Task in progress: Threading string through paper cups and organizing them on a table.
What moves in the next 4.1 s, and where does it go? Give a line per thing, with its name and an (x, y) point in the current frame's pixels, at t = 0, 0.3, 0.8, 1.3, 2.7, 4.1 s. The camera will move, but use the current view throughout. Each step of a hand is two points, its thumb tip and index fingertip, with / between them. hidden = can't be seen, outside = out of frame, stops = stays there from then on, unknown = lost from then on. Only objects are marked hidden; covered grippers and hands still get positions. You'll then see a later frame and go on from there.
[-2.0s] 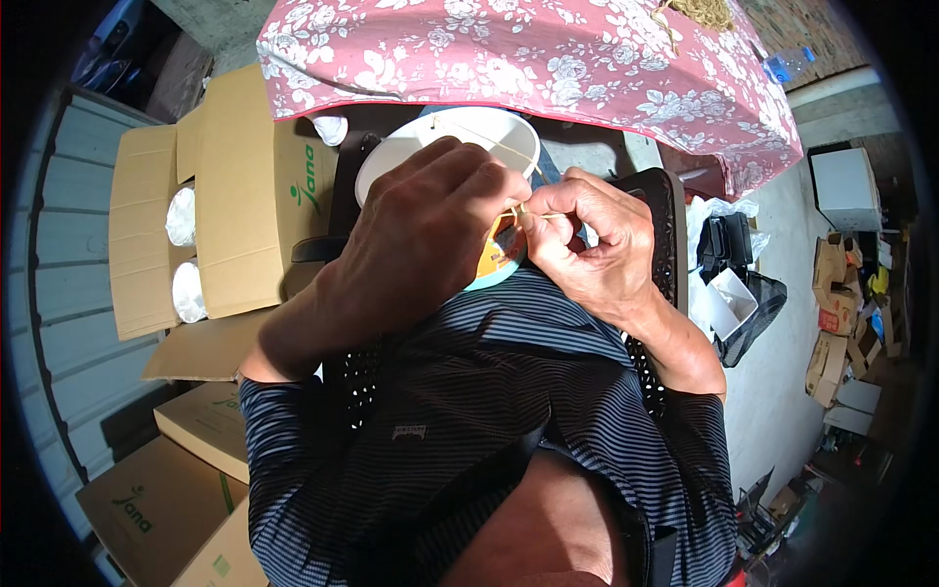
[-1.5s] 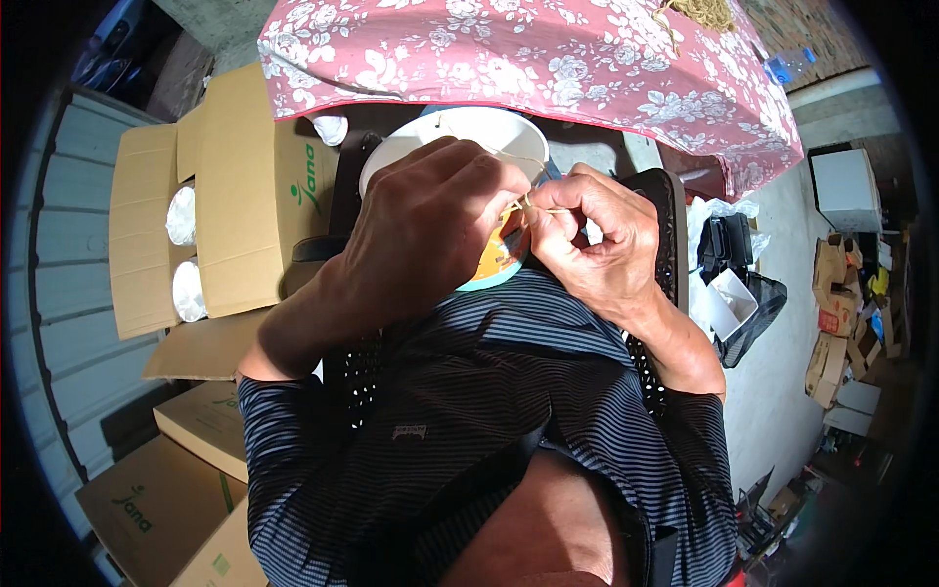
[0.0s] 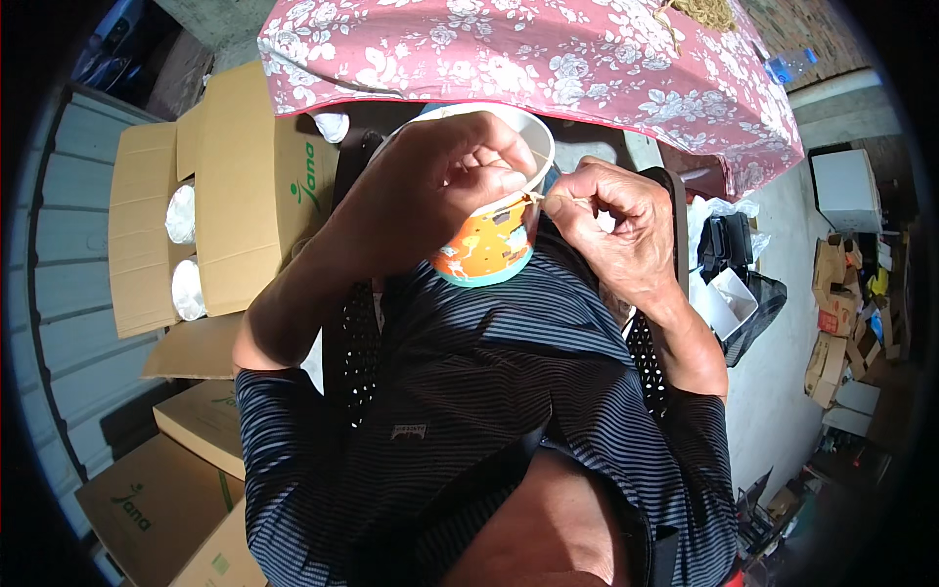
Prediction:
orange patterned paper cup: (481, 205) (488, 195) (491, 180) (562, 186) outside outside
piece of tan string: (534, 195) (550, 193) (575, 231) (612, 224) hidden hidden
left hand: (508, 180)/(513, 169) (486, 202)/(515, 182) (548, 240)/(540, 234) (530, 243)/(537, 242) unknown
right hand: (556, 204)/(552, 207) (581, 186)/(571, 197) (585, 235)/(589, 229) (694, 195)/(673, 197) unknown

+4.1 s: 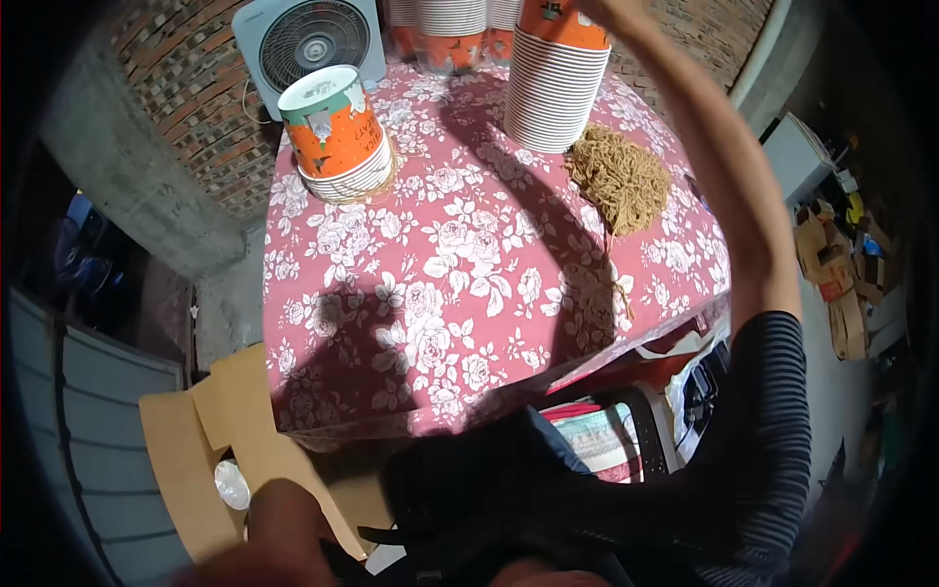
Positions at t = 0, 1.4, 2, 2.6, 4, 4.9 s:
orange patterned paper cup: (565, 21) (602, 100) (493, 260) (496, 258) (491, 516) (498, 516)
piece of tan string: hidden hidden hidden hidden (521, 518) (540, 525)
right hand: outside (692, 81)/(682, 97) (664, 209)/(661, 196) (670, 221)/(671, 217) (535, 520)/(542, 506) (553, 523)/(558, 520)

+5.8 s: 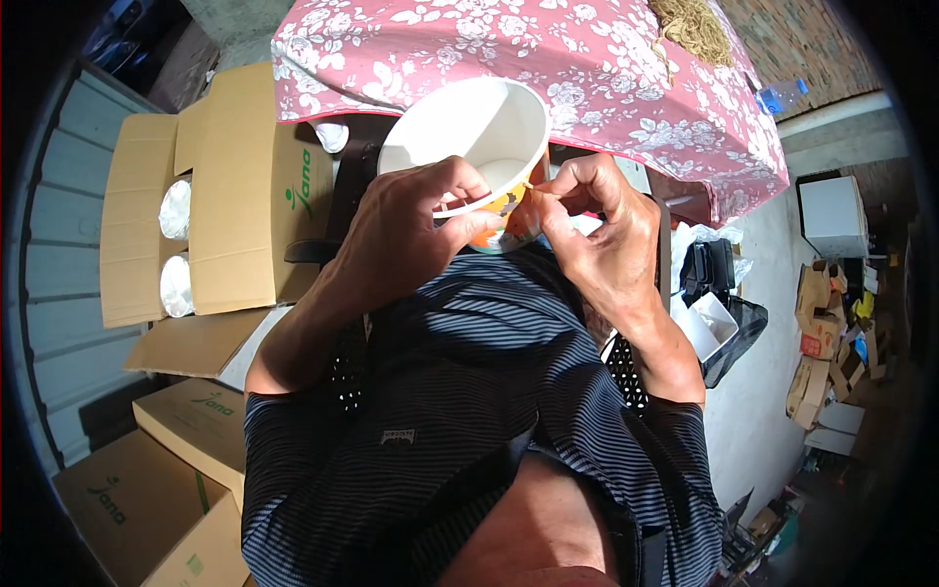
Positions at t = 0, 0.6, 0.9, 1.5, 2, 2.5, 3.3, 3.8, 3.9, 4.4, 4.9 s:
orange patterned paper cup: (477, 161) (472, 162) (475, 161) (497, 172) (495, 188) (493, 169) (484, 162) (481, 163) (485, 163) (530, 192) (535, 210)
piece of tan string: (533, 188) (531, 194) (538, 199) (538, 218) (545, 188) (533, 180) (513, 168) (523, 170) (532, 165) (580, 199) (561, 192)
left hand: (490, 219)/(473, 197) (504, 192)/(517, 158) (518, 185)/(522, 180) (493, 176)/(501, 180) (543, 151)/(547, 153) (548, 215)/(544, 203) (507, 177)/(533, 101) (522, 191)/(538, 139) (526, 181)/(540, 143) (512, 256)/(520, 243) (574, 189)/(579, 178)
right hand: (547, 194)/(560, 191) (547, 198)/(558, 195) (553, 203)/(562, 200) (549, 222)/(541, 179) (540, 205)/(534, 206) (559, 167)/(544, 186) (541, 175)/(532, 131) (542, 174)/(537, 164) (548, 176)/(544, 165) (627, 171)/(629, 169) (595, 180)/(592, 170)

